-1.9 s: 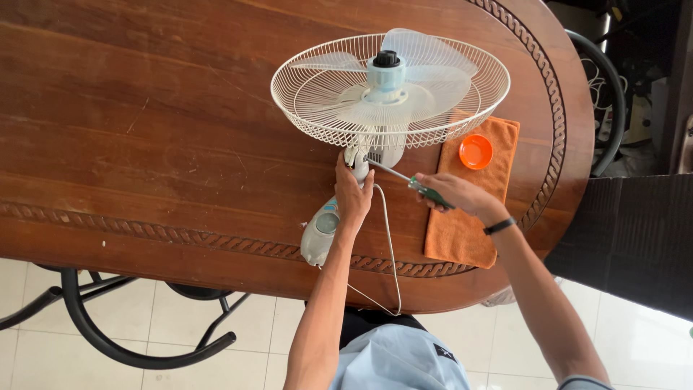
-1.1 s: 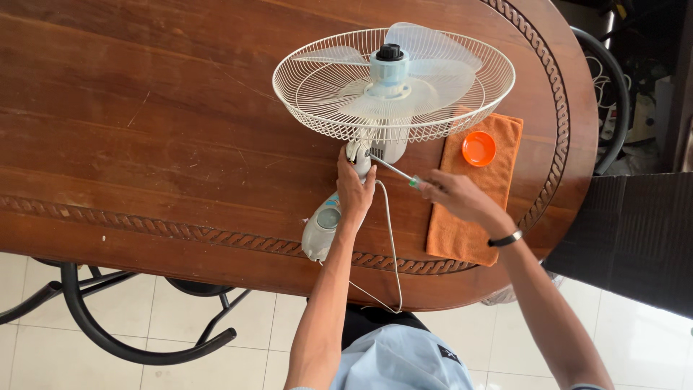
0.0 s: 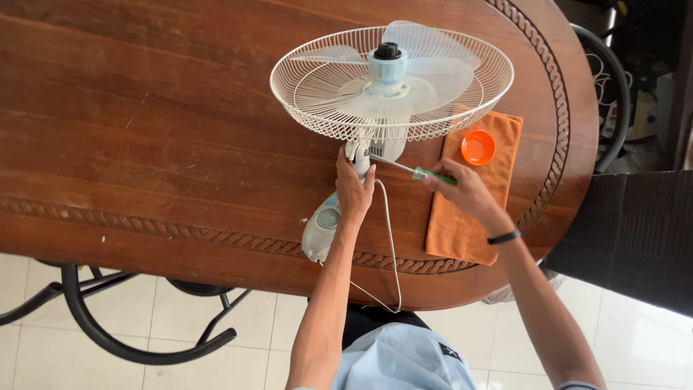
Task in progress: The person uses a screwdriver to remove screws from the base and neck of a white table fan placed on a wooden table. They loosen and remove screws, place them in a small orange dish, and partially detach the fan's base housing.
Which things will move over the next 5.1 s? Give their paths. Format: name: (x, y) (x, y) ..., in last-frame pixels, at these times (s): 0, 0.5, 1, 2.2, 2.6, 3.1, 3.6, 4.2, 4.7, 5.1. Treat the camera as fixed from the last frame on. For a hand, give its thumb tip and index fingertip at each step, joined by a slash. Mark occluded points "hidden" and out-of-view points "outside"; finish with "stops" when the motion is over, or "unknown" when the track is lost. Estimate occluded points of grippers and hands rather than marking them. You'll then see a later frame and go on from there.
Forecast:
green-handled screwdriver: (415, 171) (414, 177) (412, 173) (414, 183) (416, 186) (412, 188) (415, 183) (415, 186) (414, 188) (416, 181)
left hand: (374, 166)/(344, 146) (376, 166)/(347, 144) (369, 167)/(344, 146) (370, 157)/(353, 137) (373, 169)/(358, 144) (370, 167)/(350, 146) (370, 167)/(350, 144) stops
right hand: (427, 182)/(431, 178) (430, 175)/(424, 188) (426, 187)/(431, 176) (421, 192)/(428, 188) (427, 185)/(421, 201) (426, 196)/(422, 203) (421, 200)/(433, 185) (428, 197)/(430, 196) (431, 196)/(422, 199) (425, 196)/(437, 190)

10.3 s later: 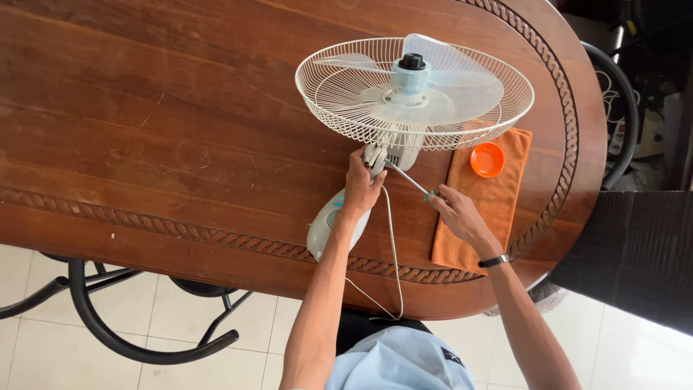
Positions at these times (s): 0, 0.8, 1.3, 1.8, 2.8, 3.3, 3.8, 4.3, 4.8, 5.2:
right hand: (430, 196)/(439, 204) (434, 197)/(439, 189) (436, 196)/(441, 188) (432, 198)/(441, 193) (430, 202)/(446, 187) (431, 196)/(446, 184) (430, 199)/(444, 188) (430, 196)/(445, 187) (432, 197)/(446, 188) (433, 200)/(442, 192)

